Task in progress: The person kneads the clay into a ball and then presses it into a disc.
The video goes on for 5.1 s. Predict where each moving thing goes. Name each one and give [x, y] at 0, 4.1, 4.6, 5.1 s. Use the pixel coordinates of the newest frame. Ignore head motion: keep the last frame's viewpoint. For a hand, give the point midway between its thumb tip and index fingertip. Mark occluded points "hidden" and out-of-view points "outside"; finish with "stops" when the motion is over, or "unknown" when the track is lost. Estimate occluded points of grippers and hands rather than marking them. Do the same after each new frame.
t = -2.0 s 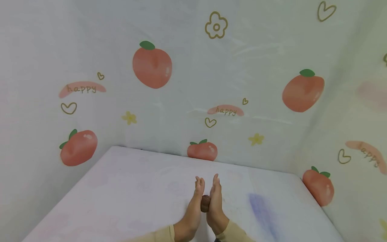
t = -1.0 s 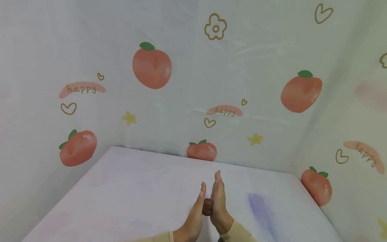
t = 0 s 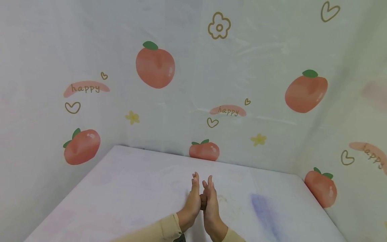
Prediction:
brown clay ball: [203, 202] [201, 209] stops
left hand: [195, 177] [194, 181] [193, 178] [193, 187]

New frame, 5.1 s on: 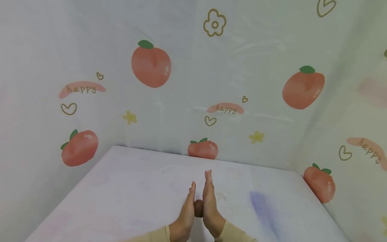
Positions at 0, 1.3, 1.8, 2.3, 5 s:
left hand: [191, 186] [195, 183] [194, 180] [188, 178] [192, 180]

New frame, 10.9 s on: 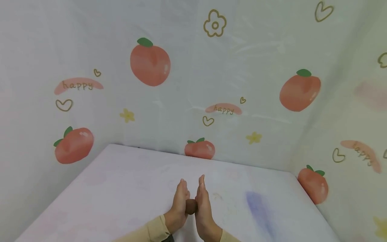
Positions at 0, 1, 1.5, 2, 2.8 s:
brown clay ball: [191, 206] [199, 209] [200, 210] [197, 214] [195, 211]
left hand: [184, 182] [193, 186] [195, 189] [196, 190] [188, 178]

